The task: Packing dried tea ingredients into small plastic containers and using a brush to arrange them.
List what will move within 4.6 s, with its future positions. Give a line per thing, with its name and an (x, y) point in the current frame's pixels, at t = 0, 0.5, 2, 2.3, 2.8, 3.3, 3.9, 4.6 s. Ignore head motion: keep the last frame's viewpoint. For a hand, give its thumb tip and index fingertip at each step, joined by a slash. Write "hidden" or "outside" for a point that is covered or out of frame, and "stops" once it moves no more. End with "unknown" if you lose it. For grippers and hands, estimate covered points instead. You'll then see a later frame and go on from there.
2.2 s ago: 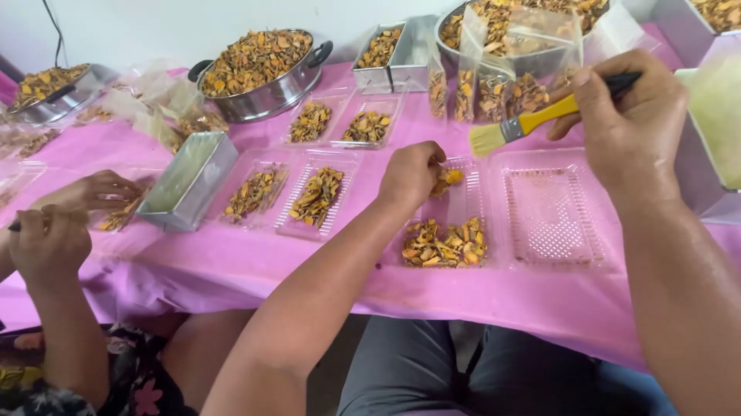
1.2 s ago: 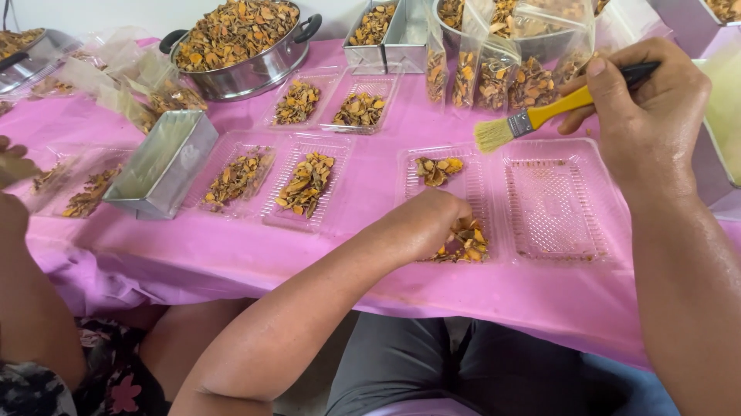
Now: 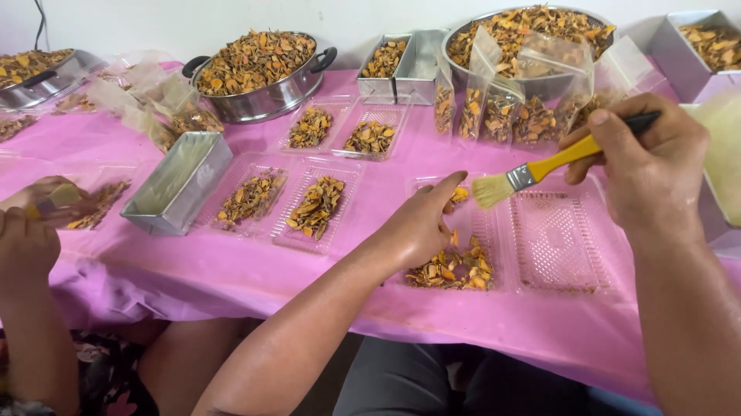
yellow-handled paintbrush: (562, 158) (525, 187) (567, 154) (569, 153) (567, 155) (568, 154) (560, 159) (562, 161)
left hand: (444, 239)/(464, 171) (450, 228)/(442, 167) (444, 194)/(473, 170) (474, 233)/(484, 229) (442, 262)/(455, 273) (458, 251)/(463, 253) (403, 260)/(444, 262) (425, 243)/(440, 249)
right hand: (592, 113)/(592, 126) (546, 141)/(549, 159) (601, 111)/(606, 128) (606, 108)/(609, 125) (599, 112)/(608, 125) (601, 112)/(609, 124) (592, 116)/(602, 125) (594, 118)/(600, 131)

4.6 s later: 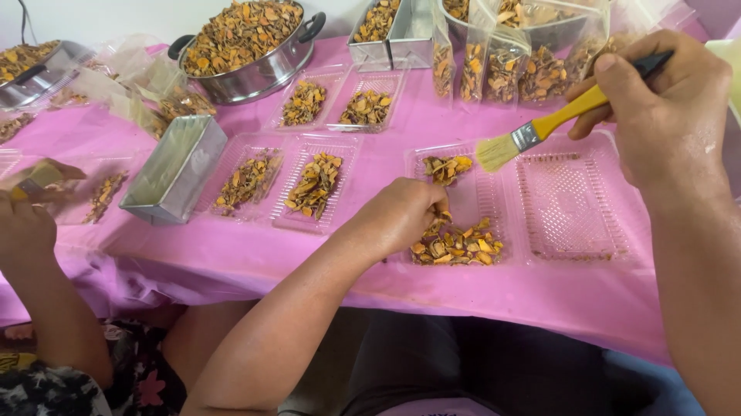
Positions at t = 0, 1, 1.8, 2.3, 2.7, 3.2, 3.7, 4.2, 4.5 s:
yellow-handled paintbrush: (568, 113) (517, 135) (557, 125) (582, 114) (584, 107) (575, 114) (577, 114) (532, 151) (535, 142)
dried orange root slice: (443, 215) (433, 191) (431, 184) hidden hidden hidden hidden hidden hidden
left hand: (426, 213)/(442, 219) (433, 195)/(435, 187) (429, 188)/(431, 179) (432, 166)/(440, 164) (428, 164)/(442, 166) (415, 227)/(456, 229) (429, 214)/(456, 217) (439, 219)/(457, 195) (443, 206)/(443, 173)
right hand: (605, 60)/(611, 75) (566, 81)/(567, 90) (596, 96)/(568, 118) (631, 51)/(632, 65) (628, 50)/(648, 49) (609, 59)/(615, 74) (609, 58)/(623, 76) (559, 96)/(568, 108) (564, 91)/(573, 107)

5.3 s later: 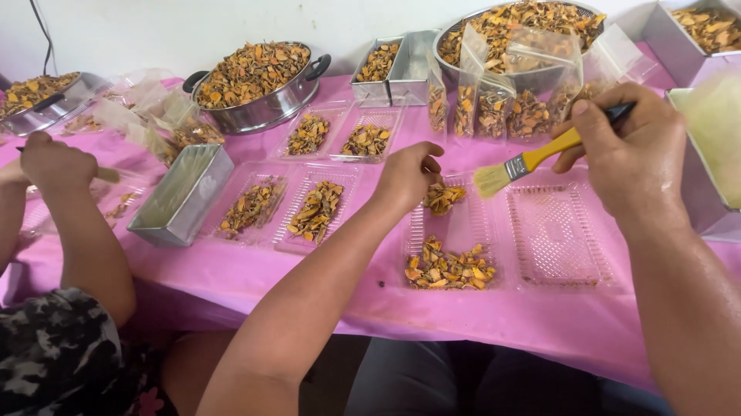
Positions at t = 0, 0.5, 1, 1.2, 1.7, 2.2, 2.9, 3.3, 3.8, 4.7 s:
yellow-handled paintbrush: (550, 149) (557, 143) (556, 147) (557, 146) (512, 176) (531, 153) (550, 146) (556, 140) (556, 145) (501, 184)
dried orange root slice: hidden hidden hidden hidden (430, 226) (425, 202) hidden hidden hidden hidden
left hand: (429, 177)/(442, 156) (442, 215)/(466, 205) (437, 266)/(442, 268) (451, 263)/(450, 268) (432, 216)/(433, 210) (424, 201)/(425, 193) (426, 189)/(440, 186) (452, 202)/(444, 211) (451, 272)/(469, 281) (433, 226)/(432, 189)
right hand: (579, 103)/(590, 115) (587, 94)/(595, 110) (585, 101)/(596, 116) (585, 100)/(596, 116) (549, 123)/(547, 137) (549, 121)/(555, 128) (570, 101)/(580, 117) (580, 96)/(589, 113) (580, 97)/(592, 116) (538, 132)/(538, 143)

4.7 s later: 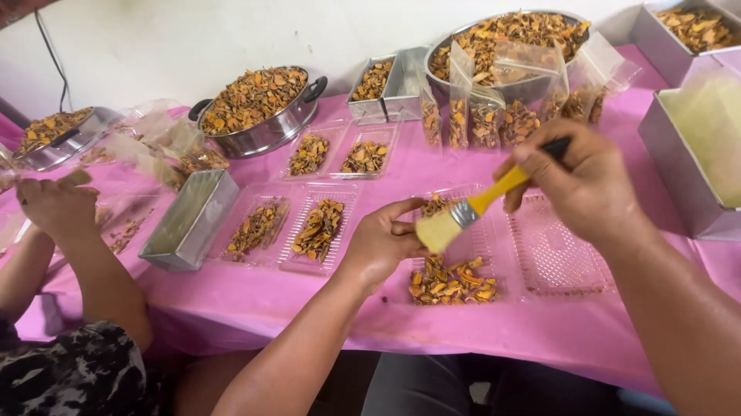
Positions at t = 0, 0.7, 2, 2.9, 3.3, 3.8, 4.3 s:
yellow-handled paintbrush: (492, 194) (524, 158) (527, 163) (535, 158) (536, 159) (537, 163) (526, 181)
dried orange root slice: (424, 250) (429, 199) hidden hidden hidden hidden hidden
left hand: (431, 238)/(428, 201) (423, 204)/(423, 190) (430, 274)/(463, 272) (426, 291)/(436, 299) (433, 287)/(447, 294) (430, 279)/(465, 275) (442, 259)/(451, 246)
right hand: (524, 142)/(525, 152) (541, 128)/(552, 137) (542, 130)/(556, 138) (553, 123)/(564, 131) (556, 125)/(568, 131) (555, 128)/(567, 133) (550, 136)/(554, 149)

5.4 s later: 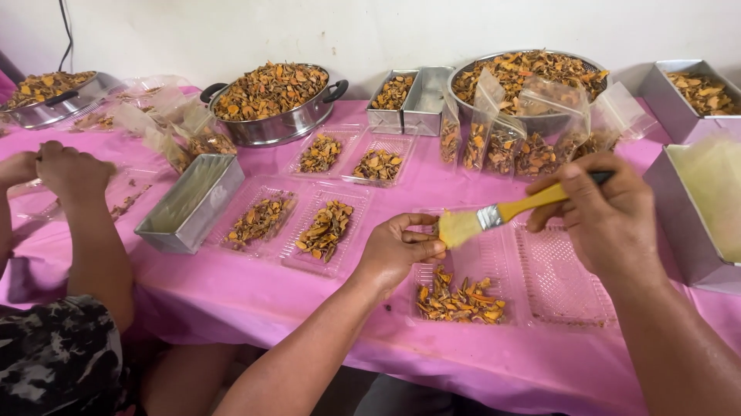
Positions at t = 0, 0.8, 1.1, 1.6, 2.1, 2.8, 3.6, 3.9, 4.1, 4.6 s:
yellow-handled paintbrush: (524, 205) (533, 210) (520, 211) (512, 211) (553, 195) (557, 195) (560, 197) stops
left hand: (441, 249)/(438, 222) (438, 243)/(431, 214) (430, 241)/(420, 195) (433, 237)/(421, 193) (450, 218)/(453, 221) (435, 293)/(450, 302) (446, 304)/(453, 310) (456, 300)/(444, 311) (451, 298)/(460, 299) (433, 283)/(465, 254)
right hand: (567, 171)/(571, 178) (574, 167)/(573, 177) (550, 181)/(552, 187) (551, 181)/(549, 187) (584, 161)/(587, 174) (584, 160)/(593, 169) (593, 159)/(599, 165) (592, 160)/(577, 165) (592, 161)/(583, 164) (593, 158)/(598, 166)

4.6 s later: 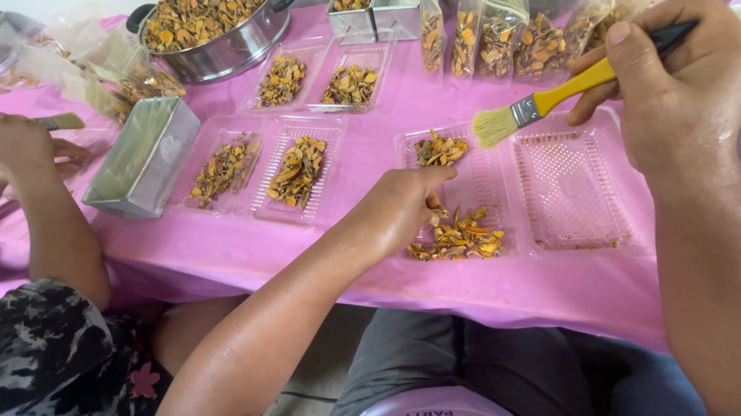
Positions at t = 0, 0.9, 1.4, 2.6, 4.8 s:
yellow-handled paintbrush: (577, 84) (522, 146) (543, 121) (529, 138) hidden
dried orange root slice: (435, 217) (434, 209) (441, 191) (433, 193) hidden
left hand: (421, 215)/(456, 177) (432, 207)/(433, 140) (435, 191)/(433, 147) (430, 186)/(427, 161) (437, 229)/(438, 225)
right hand: (620, 26)/(626, 38) (546, 82)/(554, 95) (584, 56)/(590, 66) (587, 79)/(579, 85) unknown

